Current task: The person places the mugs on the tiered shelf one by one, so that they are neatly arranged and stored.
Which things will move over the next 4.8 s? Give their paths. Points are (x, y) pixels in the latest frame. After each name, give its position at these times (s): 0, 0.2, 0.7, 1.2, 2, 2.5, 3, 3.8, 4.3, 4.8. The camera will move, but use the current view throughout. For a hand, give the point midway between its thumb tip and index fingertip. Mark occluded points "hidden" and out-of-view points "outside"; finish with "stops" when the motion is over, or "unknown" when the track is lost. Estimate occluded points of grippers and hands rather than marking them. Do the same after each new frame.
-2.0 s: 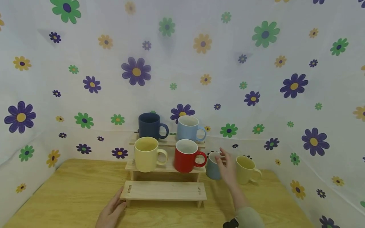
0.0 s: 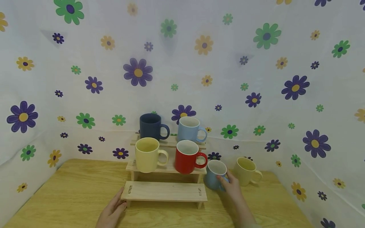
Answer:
light blue mug: (216, 175) (216, 177) (221, 183) (225, 186) (194, 186) (161, 187) (145, 186) stops
right hand: (221, 169) (223, 173) (229, 175) (235, 176) (204, 175) (171, 175) (156, 176) (155, 175) (157, 175) (167, 179)

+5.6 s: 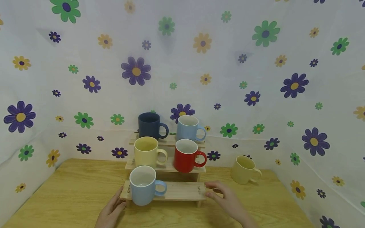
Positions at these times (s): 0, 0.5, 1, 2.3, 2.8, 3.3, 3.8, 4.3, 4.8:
pale yellow mug: (243, 170) (243, 170) (243, 170) (238, 171) (232, 177) (225, 185) (218, 186) (197, 188) hidden
right hand: (204, 186) (234, 170) (247, 162) (243, 164) (238, 170) (233, 176) (227, 175) (207, 177) unknown

